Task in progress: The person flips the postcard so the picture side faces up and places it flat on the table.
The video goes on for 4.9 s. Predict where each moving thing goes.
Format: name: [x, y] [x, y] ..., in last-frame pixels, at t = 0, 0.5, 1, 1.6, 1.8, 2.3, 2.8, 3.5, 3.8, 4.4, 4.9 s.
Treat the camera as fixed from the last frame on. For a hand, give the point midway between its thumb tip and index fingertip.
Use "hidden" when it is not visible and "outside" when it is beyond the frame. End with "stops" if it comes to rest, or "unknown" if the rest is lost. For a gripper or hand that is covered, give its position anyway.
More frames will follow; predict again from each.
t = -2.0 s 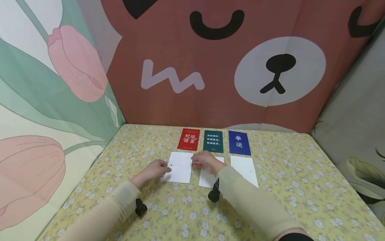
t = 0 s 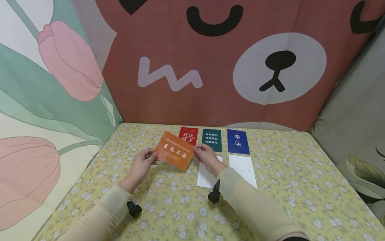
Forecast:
orange postcard with white back: [175, 151] [173, 157] [173, 158] [169, 160] stops
left hand: [158, 152] [154, 159] [154, 164] [152, 167] [152, 166] [152, 167] [152, 166] [177, 166] [186, 169] [199, 180] [202, 183]
right hand: [195, 149] [193, 152] [193, 154] [189, 155] [188, 155] [186, 156] [189, 155] [212, 151] [219, 153] [223, 159] [223, 160]

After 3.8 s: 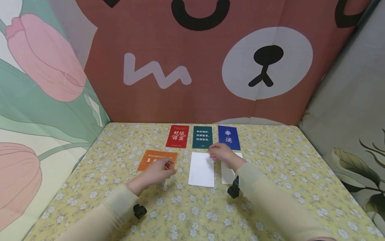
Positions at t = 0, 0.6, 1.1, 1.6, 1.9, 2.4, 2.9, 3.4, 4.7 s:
teal postcard with four large characters: [202, 169] [202, 169] [202, 169] [199, 171] [199, 169] [200, 165] [199, 160] [193, 151] [189, 155]
left hand: [177, 168] [190, 179] [194, 182] [194, 179] [194, 179] [194, 178] [190, 172] [182, 159] [172, 154]
right hand: [210, 150] [215, 157] [215, 158] [212, 158] [212, 157] [214, 152] [213, 149] [213, 146] [209, 152]

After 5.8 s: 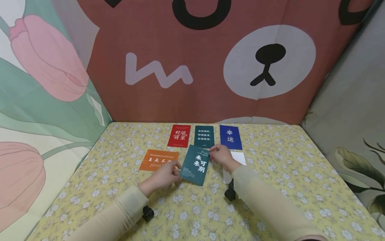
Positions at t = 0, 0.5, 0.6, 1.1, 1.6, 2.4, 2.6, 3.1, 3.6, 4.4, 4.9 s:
teal postcard with four large characters: [196, 165] [195, 167] [195, 167] [197, 167] [196, 169] [201, 173] stops
teal postcard with two lines of text: [237, 161] [237, 161] [237, 161] [237, 161] [237, 161] [237, 161] [237, 161] [237, 161] [237, 161] [240, 173] [242, 173]
left hand: [183, 175] [185, 180] [185, 180] [187, 183] [186, 183] [191, 176] [198, 174] [218, 175] [225, 179] stops
right hand: [211, 152] [209, 154] [209, 154] [208, 155] [207, 157] [220, 150] [228, 149] [245, 153] [247, 157] [245, 157] [244, 154]

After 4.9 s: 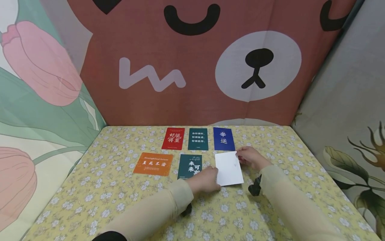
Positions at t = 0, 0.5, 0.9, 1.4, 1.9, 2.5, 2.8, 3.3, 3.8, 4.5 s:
teal postcard with two lines of text: [229, 168] [229, 166] [230, 158] [226, 152] [228, 159] [223, 175] [217, 159] [221, 155] [229, 165] [234, 168]
left hand: [220, 181] [222, 178] [221, 168] [214, 160] [208, 159] [207, 160] [211, 157] [205, 156] [209, 156] [212, 162]
right hand: [237, 154] [239, 152] [241, 146] [241, 143] [234, 139] [222, 148] [231, 140] [239, 147] [241, 157] [247, 165]

